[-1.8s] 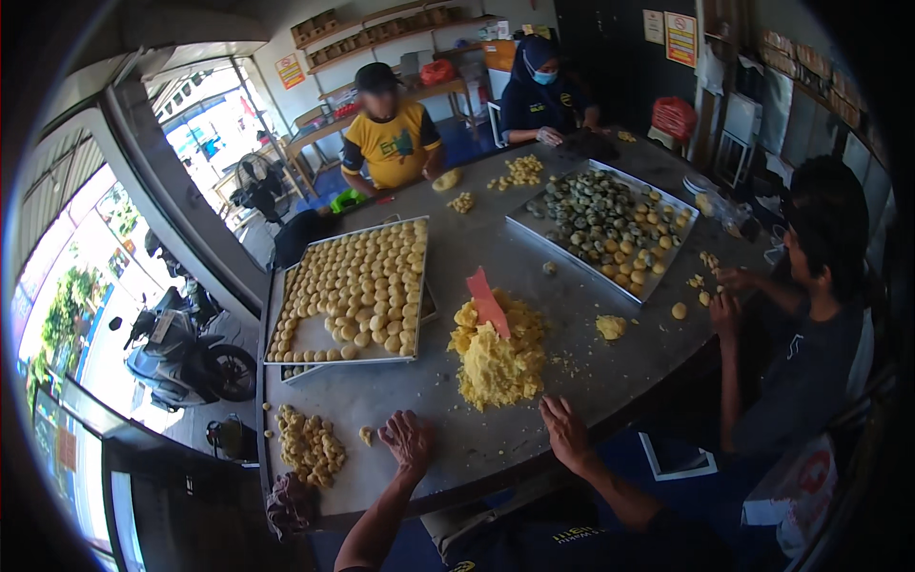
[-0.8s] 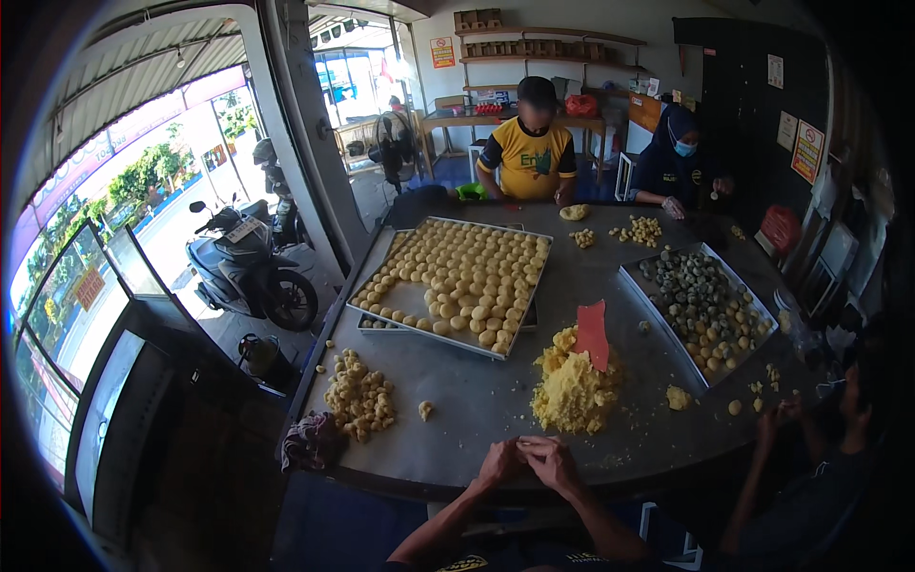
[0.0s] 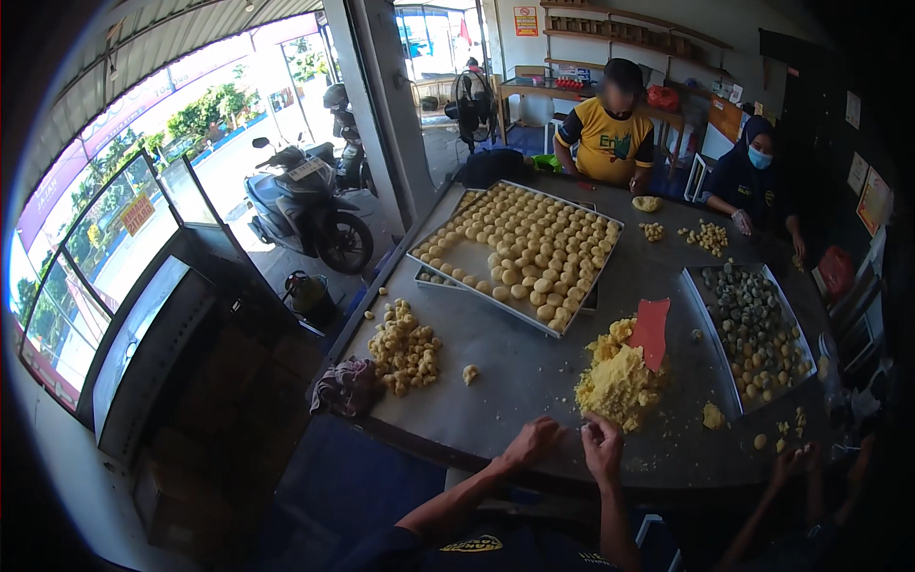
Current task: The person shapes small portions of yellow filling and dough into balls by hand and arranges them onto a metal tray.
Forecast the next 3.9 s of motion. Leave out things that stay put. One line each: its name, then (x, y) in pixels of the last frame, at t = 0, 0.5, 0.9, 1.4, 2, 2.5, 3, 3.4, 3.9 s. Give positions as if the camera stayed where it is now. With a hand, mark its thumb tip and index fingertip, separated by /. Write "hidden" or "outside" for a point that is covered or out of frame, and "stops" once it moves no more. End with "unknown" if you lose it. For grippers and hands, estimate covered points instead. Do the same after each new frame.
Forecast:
left hand: (559, 431)/(554, 434) (510, 417)/(512, 413) (494, 407)/(497, 404) (509, 373)/(501, 373) (465, 348)/(461, 330) (465, 382)/(464, 374) (486, 398)/(487, 390) (482, 385)/(484, 387) (495, 361)/(493, 356)
right hand: (584, 429)/(589, 414) (626, 442)/(634, 433) (621, 439)/(632, 429) (617, 438)/(630, 426) (595, 417)/(634, 403) (617, 417)/(620, 410) (614, 443)/(632, 422) (614, 439)/(625, 420) (615, 435)/(620, 419)

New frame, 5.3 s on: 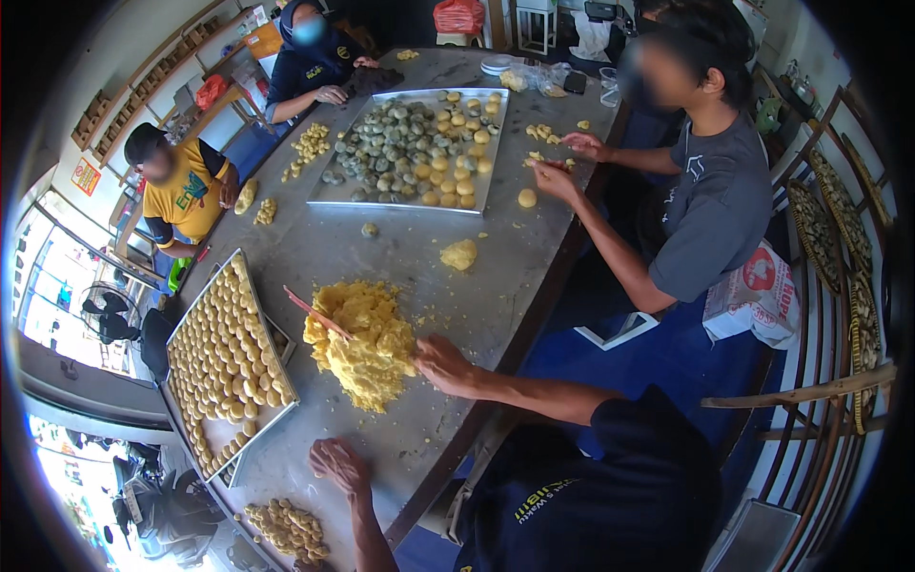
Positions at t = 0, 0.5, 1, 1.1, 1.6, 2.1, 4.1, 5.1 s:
filled dough ball: hidden (365, 475) (362, 473) (363, 468) (372, 420) (371, 442) (374, 459) (213, 424)
left hand: (341, 442)/(334, 442) (340, 441)/(331, 441) (366, 474)/(361, 474) (354, 474)/(351, 477) (367, 435)/(374, 422) (390, 435)/(382, 442) (329, 445)/(330, 451) (354, 538)/(364, 542)
right hand: (426, 369)/(420, 361) (446, 397)/(429, 378) (441, 389)/(438, 381) (440, 386)/(432, 379) (387, 428)/(372, 414) (386, 454)/(388, 451) (423, 385)/(414, 378) (217, 429)/(209, 418)

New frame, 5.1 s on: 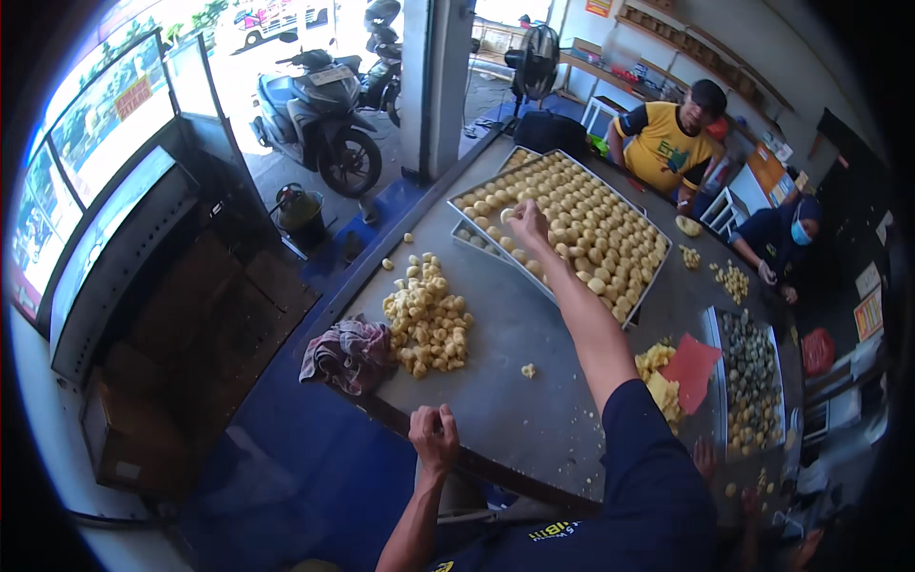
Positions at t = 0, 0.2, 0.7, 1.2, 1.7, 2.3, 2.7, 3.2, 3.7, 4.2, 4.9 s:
right hand: (504, 222)/(513, 212) (506, 210)/(500, 208) (501, 206)/(504, 200) (484, 215)/(485, 213) (540, 240)/(536, 225) (531, 238)/(528, 231) (522, 242)/(518, 229) (550, 249)/(547, 245) (542, 237)/(541, 236) (498, 219)/(502, 211) (547, 239)/(541, 229)

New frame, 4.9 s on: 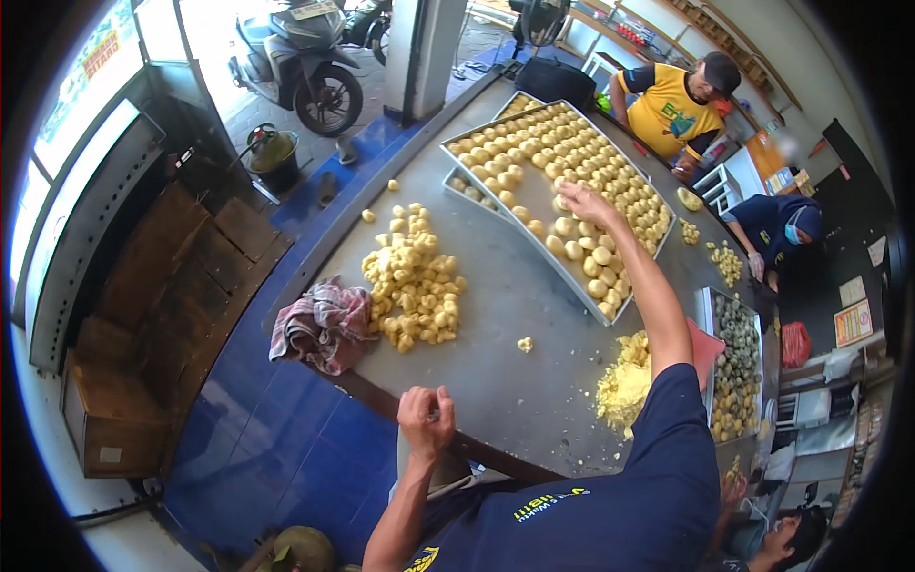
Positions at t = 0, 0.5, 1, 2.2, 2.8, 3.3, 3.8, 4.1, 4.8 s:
handful of round dough balls: hidden hidden hidden (577, 233) (560, 203) (542, 183) (546, 177) (571, 187) hidden
right hand: (563, 203)/(557, 190) (545, 180)/(546, 172) (535, 176)/(543, 161) (570, 245)/(573, 213) (556, 192)/(549, 186) (535, 185)/(538, 184) (550, 177)/(552, 172) (564, 181)/(559, 175) (568, 232)/(575, 218)

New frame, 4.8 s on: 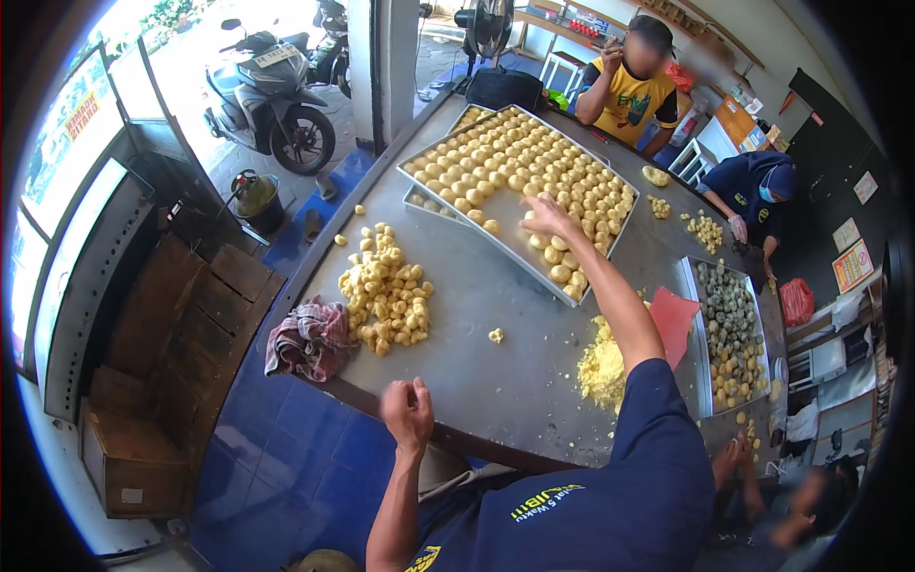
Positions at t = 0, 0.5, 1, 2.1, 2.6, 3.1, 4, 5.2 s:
right hand: (525, 226)/(531, 212) (494, 197)/(494, 185) (496, 206)/(498, 189) (540, 250)/(540, 235) (528, 262)/(517, 244) (522, 249)/(518, 238) (574, 229)/(567, 220) (479, 204)/(478, 196)

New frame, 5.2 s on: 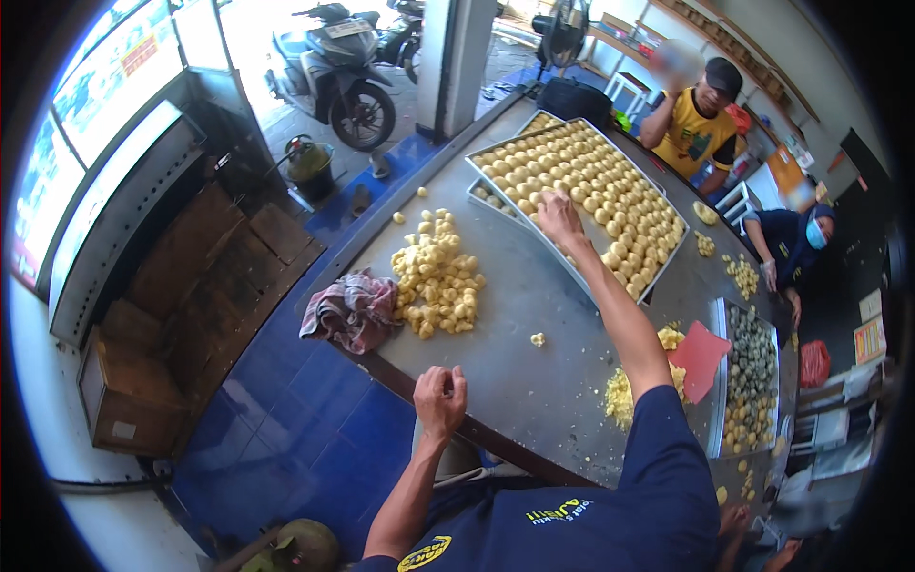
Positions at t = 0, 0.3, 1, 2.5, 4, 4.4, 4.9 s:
handful of small dough pieces: hidden hidden hidden (482, 269) (507, 336) stops
left hand: (459, 370)/(450, 383) (460, 369)/(453, 385) (461, 368)/(453, 382) (458, 365)/(450, 377) (443, 351)/(429, 354) stops
right hand: (537, 208)/(537, 200) (436, 228)/(436, 205) (449, 263)/(456, 246) (475, 282)/(480, 263) (668, 409)/(679, 402) (675, 424)/(692, 419) (689, 364)/(700, 351)

